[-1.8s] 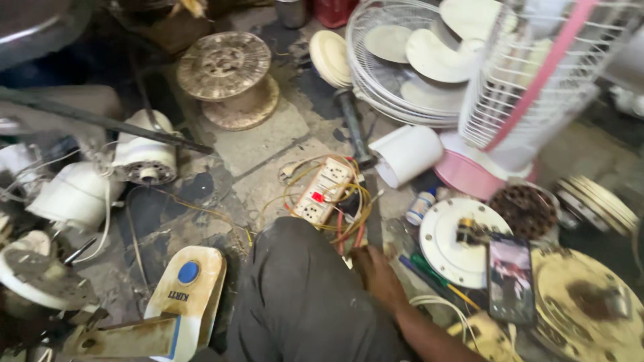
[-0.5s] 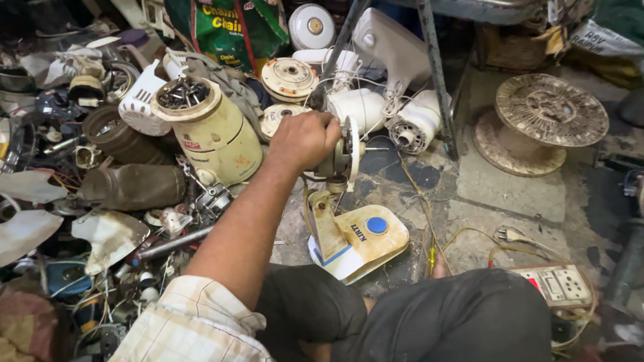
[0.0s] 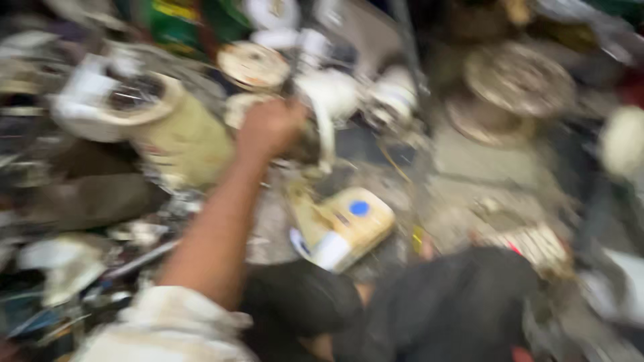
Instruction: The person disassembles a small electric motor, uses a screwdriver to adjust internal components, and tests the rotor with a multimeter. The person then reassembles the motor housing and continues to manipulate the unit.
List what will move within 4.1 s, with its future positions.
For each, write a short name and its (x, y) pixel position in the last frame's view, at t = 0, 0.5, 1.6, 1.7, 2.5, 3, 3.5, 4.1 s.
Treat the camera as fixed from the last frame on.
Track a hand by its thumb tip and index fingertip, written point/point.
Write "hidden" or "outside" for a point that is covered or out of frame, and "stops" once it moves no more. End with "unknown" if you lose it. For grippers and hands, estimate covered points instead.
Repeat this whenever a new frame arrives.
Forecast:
cream KIRTI fan stand with exposed motor: (305, 209) (315, 204) (297, 195) (296, 196) (302, 198) (302, 189) (302, 196) (296, 200)
red-handled pliers: hidden outside (348, 205) (349, 206) (406, 201) (394, 191) (406, 199) (406, 199)
left hand: (303, 111)/(297, 109) (309, 107)/(306, 108) (301, 98)/(293, 110) (301, 100)/(294, 111) (301, 99)/(295, 104) (301, 100)/(297, 103) (304, 102)/(301, 107) (306, 106)/(294, 102)
right hand: (584, 347)/(564, 320) outside (380, 238)/(359, 204) (378, 240)/(359, 205) (423, 233)/(415, 213) (400, 211)/(400, 189) (325, 166)/(316, 159) (305, 132)/(313, 92)

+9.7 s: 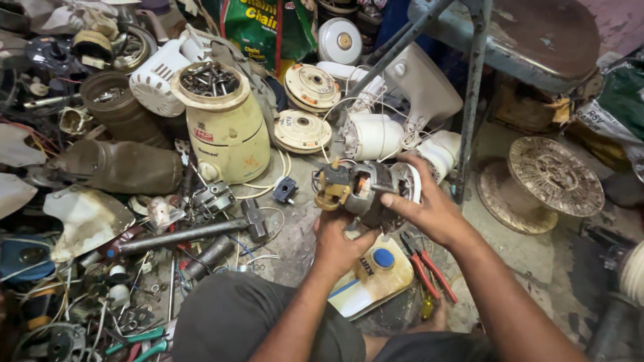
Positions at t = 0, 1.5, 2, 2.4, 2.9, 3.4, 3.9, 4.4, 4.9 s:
cream KIRTI fan stand with exposed motor: (368, 213) (362, 247) (367, 243) (378, 244) (350, 243) (348, 243) (361, 239) stops
left hand: (377, 234)/(365, 211) (354, 186)/(358, 166) (385, 163)/(372, 154) (385, 164)/(376, 153) (376, 156)/(373, 142) (376, 157)/(370, 142) (385, 158)/(375, 146) (381, 159)/(371, 148) (378, 190)/(375, 156)
right hand: (384, 201)/(399, 156) (380, 188)/(395, 142) (378, 181)/(392, 135) (445, 169)/(445, 162) (336, 222)/(334, 217) (345, 217)/(343, 214) (359, 231)/(355, 225) (359, 233)/(358, 229) (359, 232)/(355, 222)

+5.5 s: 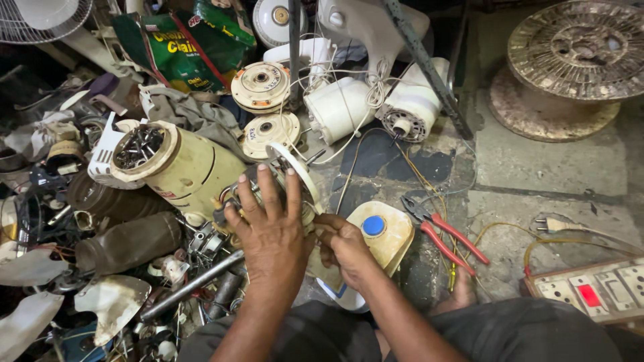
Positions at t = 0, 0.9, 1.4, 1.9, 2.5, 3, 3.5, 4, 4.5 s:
cream KIRTI fan stand with exposed motor: (317, 256) (328, 259) (319, 254) (320, 246) (326, 251) (336, 260) (342, 264) (335, 257) (324, 224)
left hand: (309, 231)/(289, 173) (303, 221)/(289, 176) (309, 224)/(290, 169) (309, 214)/(259, 160) (315, 218)/(265, 170) (309, 229)/(283, 189) (309, 216)/(298, 181) (319, 218)/(290, 165) (290, 170)/(288, 134)
right hand: (319, 236)/(311, 222) (377, 215)/(385, 191) (402, 248)/(421, 231) (382, 204)/(390, 197) (393, 204)/(414, 197) (410, 239)/(407, 240) (412, 246)/(411, 242) (393, 246)/(395, 239) (385, 219)/(380, 210)

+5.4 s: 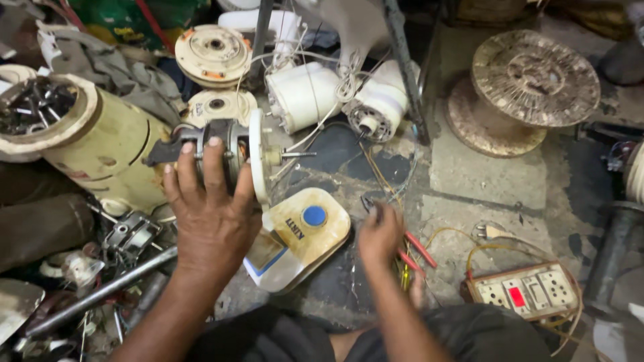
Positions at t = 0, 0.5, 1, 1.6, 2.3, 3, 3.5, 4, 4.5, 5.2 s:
cream KIRTI fan stand with exposed motor: (264, 241) (251, 248) (247, 247) (250, 246) (250, 254) (348, 263) (385, 249) (393, 252) (394, 256) (356, 264)
left hand: (249, 198)/(249, 159) (243, 207)/(229, 139) (243, 211)/(215, 134) (243, 216)/(202, 137) (241, 202)/(204, 125) (274, 246)/(247, 243) (332, 252)/(306, 268) (353, 276)/(335, 269) (361, 272)/(327, 267) (243, 215)/(240, 213)
right hand: (372, 211)/(376, 202) (368, 203)/(364, 200) (280, 199)/(279, 189) (259, 210)/(258, 209) (359, 234)/(351, 238) (379, 215)/(411, 192) (359, 206)/(392, 162) (365, 213)/(384, 163) (361, 216)/(381, 168) (352, 214)/(365, 169)

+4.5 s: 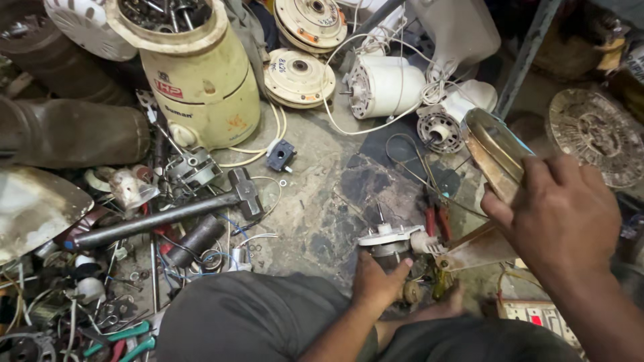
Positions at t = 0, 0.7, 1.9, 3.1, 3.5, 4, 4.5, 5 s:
cream KIRTI fan stand with exposed motor: (473, 251) (477, 245) (465, 254) (474, 249) (480, 263) (484, 264) (488, 260) (481, 259)
left hand: (409, 261)/(366, 249) (295, 176)/(289, 173) (431, 238)/(433, 232) (440, 214)/(442, 210) (513, 151)/(505, 146) (432, 99)/(422, 103) (418, 249)/(422, 241) (429, 251)/(433, 239)
right hand: (485, 206)/(532, 169) (482, 201)/(525, 165) (480, 210)/(516, 186) (489, 203)/(511, 181) (495, 208)/(505, 192) (473, 206)/(519, 158) (496, 200)/(518, 157) (482, 194)/(514, 154)

